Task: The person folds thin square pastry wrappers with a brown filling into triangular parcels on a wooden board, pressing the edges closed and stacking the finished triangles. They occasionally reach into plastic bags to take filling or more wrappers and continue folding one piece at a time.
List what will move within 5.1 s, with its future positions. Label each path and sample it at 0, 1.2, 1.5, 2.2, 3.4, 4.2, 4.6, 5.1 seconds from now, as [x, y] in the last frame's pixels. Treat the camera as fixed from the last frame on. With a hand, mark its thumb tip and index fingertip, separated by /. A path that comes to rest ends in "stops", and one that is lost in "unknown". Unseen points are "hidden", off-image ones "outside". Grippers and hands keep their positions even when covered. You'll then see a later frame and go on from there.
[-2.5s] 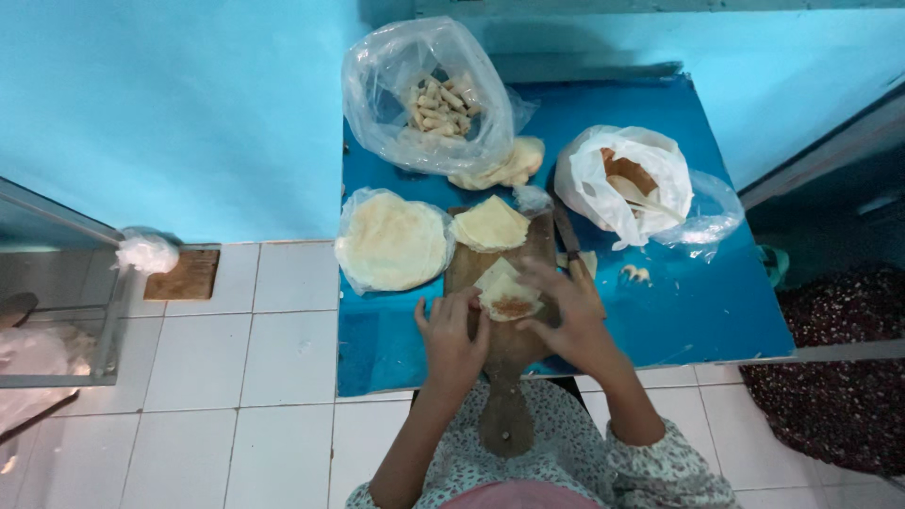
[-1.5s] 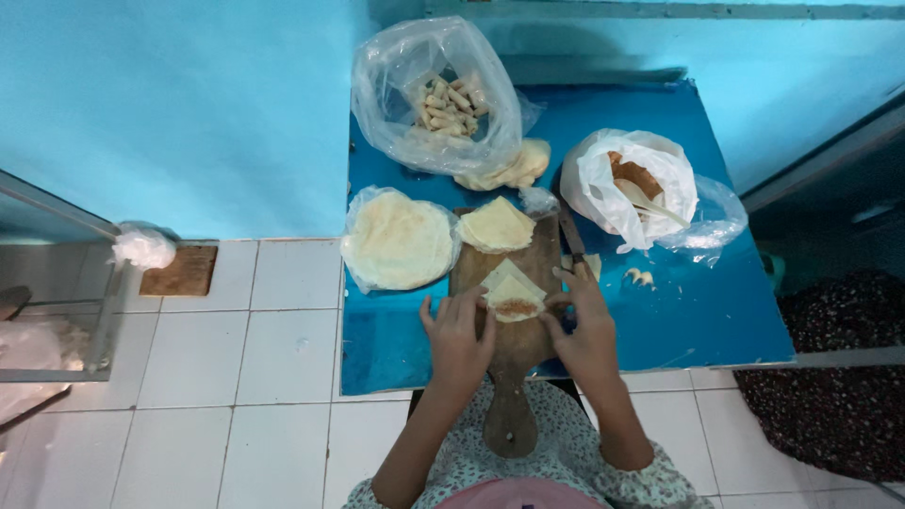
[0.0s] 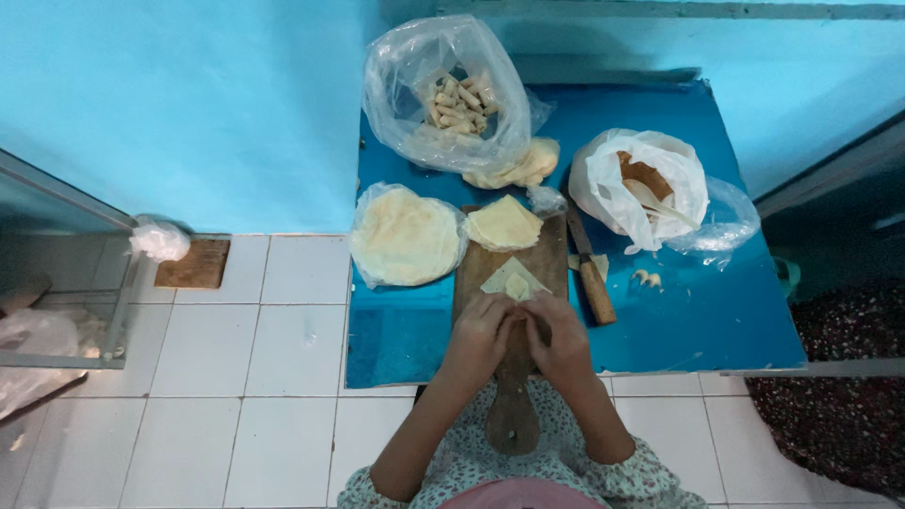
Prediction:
left hand: [510, 320]/[514, 304] [509, 323]/[509, 311] [505, 314]/[499, 307] [507, 328]/[518, 308] [512, 313]/[513, 306] [509, 307]/[511, 299] [501, 307]/[511, 296] [502, 297]/[504, 295]
right hand: [527, 318]/[531, 303] [533, 314]/[539, 299] [533, 310]/[547, 286] [533, 321]/[527, 298] [527, 306]/[538, 251] [529, 314]/[527, 279] [525, 303]/[532, 264] [531, 293]/[523, 243]

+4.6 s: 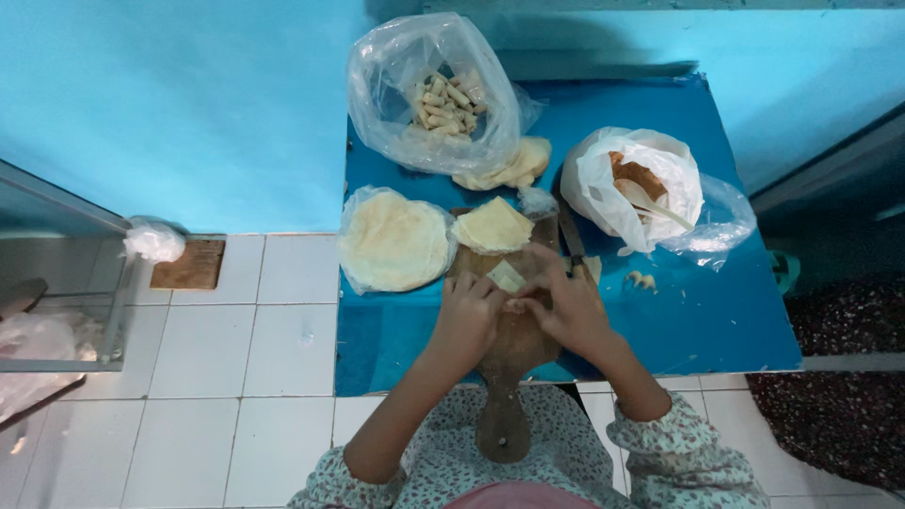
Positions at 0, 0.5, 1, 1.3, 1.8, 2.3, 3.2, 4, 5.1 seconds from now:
white plastic spoon: [649, 202] [649, 202] [649, 202] [649, 202] [649, 202] [649, 202] [649, 202] [650, 196] [547, 284]
left hand: [495, 309]/[505, 298] [496, 298]/[498, 296] [502, 301]/[501, 287] [501, 303]/[501, 288] [496, 288]/[494, 279] [500, 305]/[499, 299] [470, 223]/[477, 202] [491, 306]/[475, 282] [481, 289]/[476, 271]
right hand: [519, 304]/[525, 266] [525, 294]/[516, 245] [520, 300]/[514, 259] [519, 298]/[517, 252] [515, 295]/[510, 255] [519, 304]/[518, 284] [658, 222]/[686, 191] [637, 181]/[661, 153] [583, 272]/[608, 241]

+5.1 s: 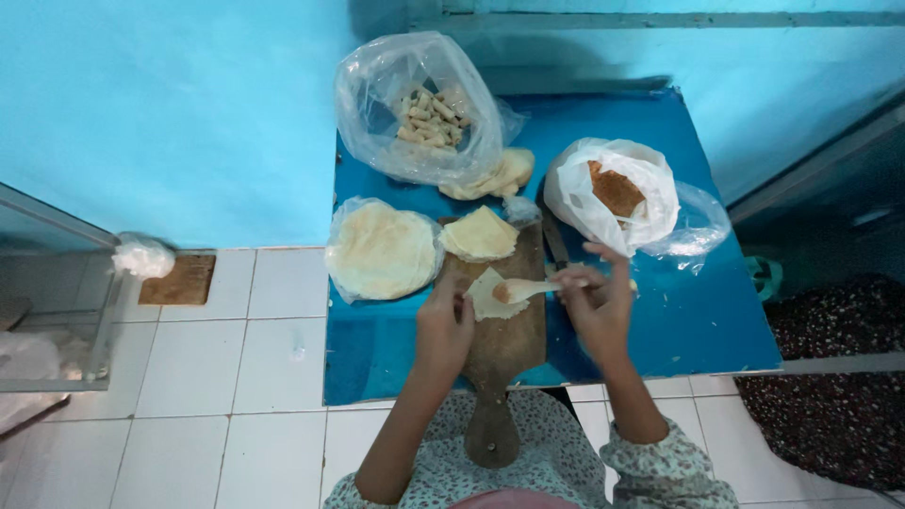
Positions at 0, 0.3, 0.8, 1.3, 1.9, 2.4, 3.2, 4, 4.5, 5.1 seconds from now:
white plastic spoon: [532, 288] [515, 295] [508, 316] [514, 297] [656, 215] [635, 193] [532, 292] [524, 315] [527, 296] [630, 200]
right hand: [570, 278]/[592, 247] [541, 303]/[553, 291] [541, 323]/[548, 314] [548, 314]/[544, 306] [691, 235]/[732, 230] [661, 182]/[688, 159] [574, 293]/[601, 273] [567, 325]/[578, 317] [572, 302]/[582, 302] [555, 288]/[571, 264]

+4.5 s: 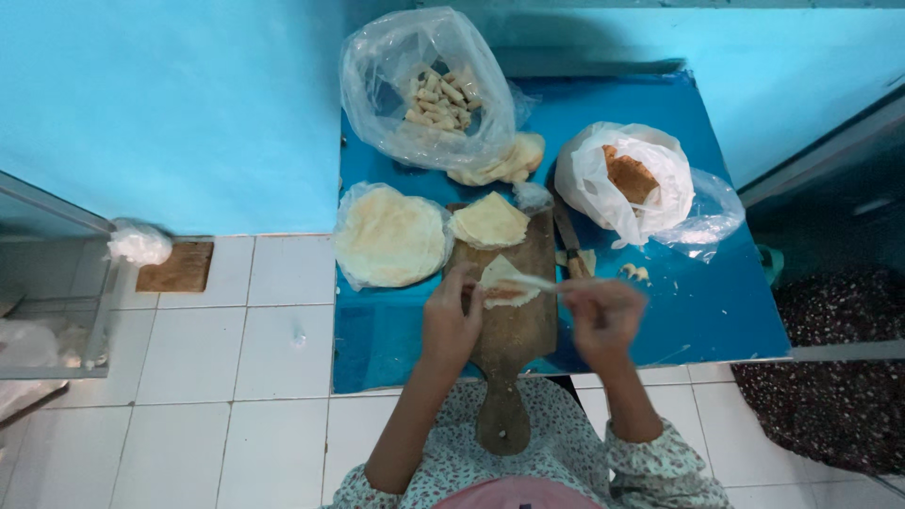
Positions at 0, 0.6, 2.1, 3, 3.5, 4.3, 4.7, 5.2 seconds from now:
white plastic spoon: [534, 284] [641, 187] stops
left hand: [480, 290]/[474, 268] [485, 293]/[479, 266] [494, 293]/[492, 265] [482, 306]/[500, 286] stops
right hand: [579, 290]/[591, 290] [562, 276]/[579, 252] [509, 298]/[519, 284] [518, 303]/[519, 266] [513, 302]/[512, 264] [516, 285]/[525, 237] [520, 290]/[523, 270] [516, 297]/[514, 278]

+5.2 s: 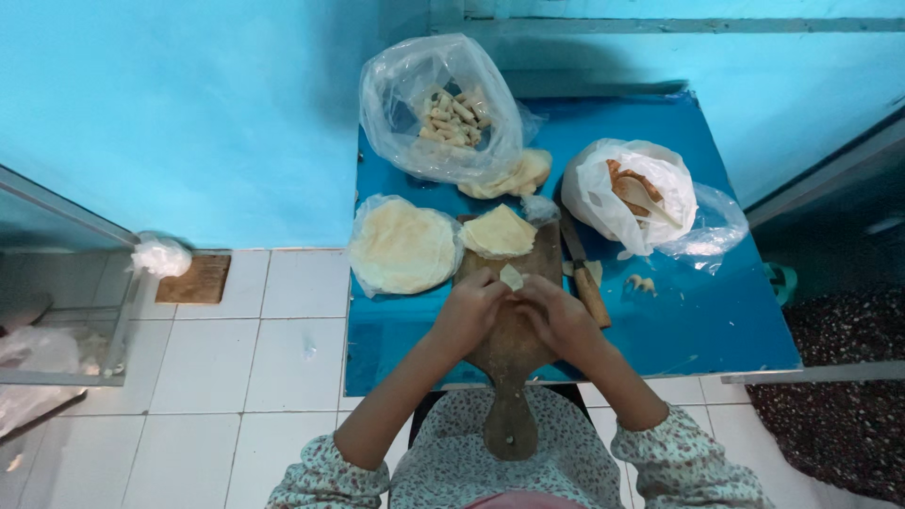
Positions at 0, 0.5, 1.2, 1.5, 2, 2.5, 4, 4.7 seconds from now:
left hand: [502, 300]/[505, 295] [498, 300]/[502, 295] [502, 296]/[505, 288] [504, 300]/[507, 286] [496, 284]/[501, 280] [497, 292]/[505, 277] [500, 258]/[512, 228] [482, 175]/[489, 181]
right hand: [525, 308]/[522, 289] [521, 299]/[532, 251] [524, 299]/[524, 263] [520, 300]/[526, 258] [525, 284]/[526, 254] [521, 295]/[520, 254] [611, 346]/[655, 326] [572, 297]/[588, 269]

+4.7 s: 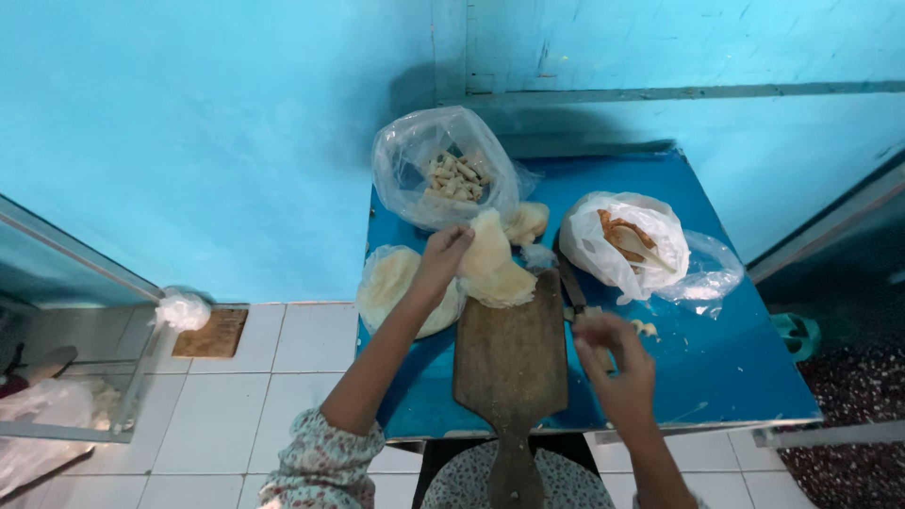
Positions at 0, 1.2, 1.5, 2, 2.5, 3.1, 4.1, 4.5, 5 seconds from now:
small stack of pastry wrappers: [485, 245] [506, 390] [522, 385] [522, 389] [512, 400] [515, 395] [515, 395] [505, 397] [515, 410]
thin pastry wrapper: hidden [513, 372] [531, 337] [517, 337] stops
small pastry wrapper piece: hidden hidden hidden hidden hidden [548, 397] [521, 354] stops
left hand: [484, 226]/[492, 232] [511, 420]/[496, 372] [517, 394]/[498, 357] [505, 390]/[497, 378] [498, 383]/[498, 372] [458, 357]/[448, 336] [503, 355]/[499, 336] [485, 403]/[475, 393] [485, 421]/[475, 399]
right hand: [578, 344]/[592, 315] [532, 396]/[526, 358] [552, 335]/[556, 301] [544, 371]/[540, 347] [525, 390]/[534, 353] [562, 388]/[567, 356] [538, 352]/[550, 298] [526, 404]/[527, 358] [526, 426]/[531, 375]

